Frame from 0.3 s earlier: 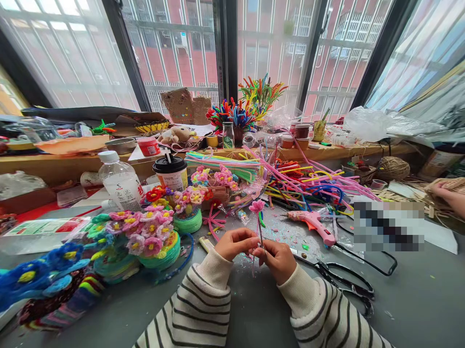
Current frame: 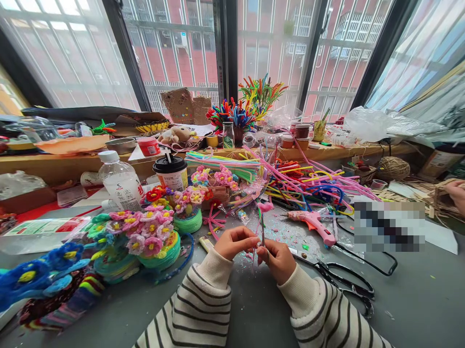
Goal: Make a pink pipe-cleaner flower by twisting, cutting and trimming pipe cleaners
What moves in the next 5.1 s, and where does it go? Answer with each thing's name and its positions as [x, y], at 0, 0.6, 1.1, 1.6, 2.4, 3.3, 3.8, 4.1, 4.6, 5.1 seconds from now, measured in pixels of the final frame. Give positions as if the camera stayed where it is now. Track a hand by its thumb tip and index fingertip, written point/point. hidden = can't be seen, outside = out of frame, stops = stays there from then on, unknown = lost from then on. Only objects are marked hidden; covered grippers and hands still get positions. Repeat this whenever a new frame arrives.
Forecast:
right hand: [258, 247]/[255, 262] [255, 258]/[259, 273] [254, 251]/[267, 267] [260, 253]/[256, 272] [257, 253]/[257, 270] [256, 251]/[257, 266] [262, 250]/[255, 265] [257, 251]/[254, 263] [257, 253]/[256, 268] [257, 254]/[258, 267]

